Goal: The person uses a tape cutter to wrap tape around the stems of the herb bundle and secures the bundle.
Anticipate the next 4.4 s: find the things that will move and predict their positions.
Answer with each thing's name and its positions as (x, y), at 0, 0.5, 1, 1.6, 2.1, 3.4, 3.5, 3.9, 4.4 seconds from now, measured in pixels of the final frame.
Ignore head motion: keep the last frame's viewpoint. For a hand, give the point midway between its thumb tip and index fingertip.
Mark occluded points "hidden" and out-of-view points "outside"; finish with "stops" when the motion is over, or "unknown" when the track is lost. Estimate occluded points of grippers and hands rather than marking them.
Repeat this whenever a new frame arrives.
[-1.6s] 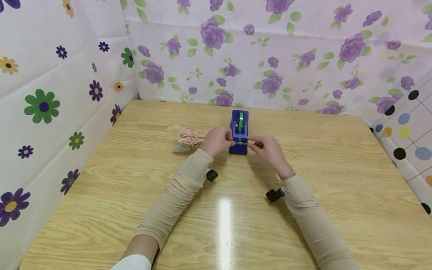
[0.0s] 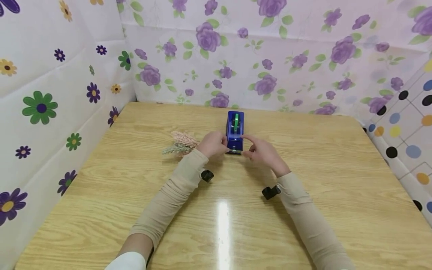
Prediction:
pink and green herb bundle: (185, 145) (177, 141) (177, 141) (179, 140) (182, 144) (194, 185) stops
left hand: (224, 149) (226, 143) (226, 142) (226, 147) (223, 156) (215, 107) (218, 108) unknown
right hand: (238, 143) (234, 143) (233, 145) (232, 149) (239, 161) (258, 120) (258, 120) (256, 125) unknown

